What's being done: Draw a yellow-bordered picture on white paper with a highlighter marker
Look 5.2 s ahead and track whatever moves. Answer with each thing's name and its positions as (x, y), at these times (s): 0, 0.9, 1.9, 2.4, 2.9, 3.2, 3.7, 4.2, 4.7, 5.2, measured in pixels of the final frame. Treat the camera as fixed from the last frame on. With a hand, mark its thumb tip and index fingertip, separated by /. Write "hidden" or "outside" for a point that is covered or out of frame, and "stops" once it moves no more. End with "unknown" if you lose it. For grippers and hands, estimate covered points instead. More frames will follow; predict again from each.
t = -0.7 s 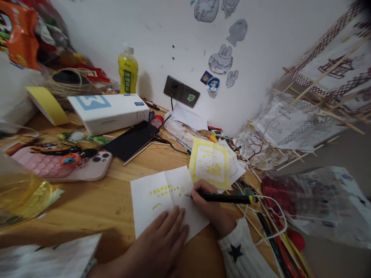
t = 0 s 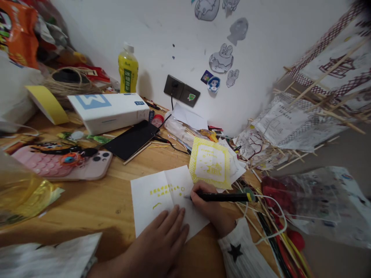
black highlighter marker with yellow end: (221, 198) (222, 195) (222, 195) (226, 206) (231, 222) (197, 212) (205, 203) (204, 204) (207, 203) (209, 195)
white paper with yellow writing: (167, 203) (167, 203) (167, 203) (167, 203) (174, 197) stops
left hand: (168, 264)/(188, 230) (169, 265)/(189, 231) (169, 266)/(189, 230) (181, 259)/(186, 238) (185, 260)/(194, 229) (188, 269)/(193, 225) (187, 269)/(194, 224) (188, 268)/(193, 223) (185, 268)/(195, 225) (188, 270)/(195, 228)

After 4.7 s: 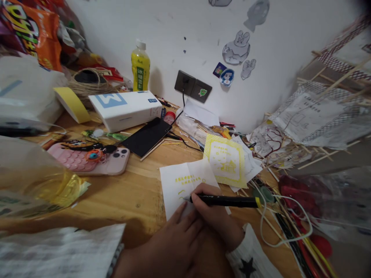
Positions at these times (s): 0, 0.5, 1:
black highlighter marker with yellow end: (224, 201) (226, 193) (223, 194)
right hand: (193, 195)/(194, 205) (198, 190)/(200, 199) (196, 192)/(197, 200)

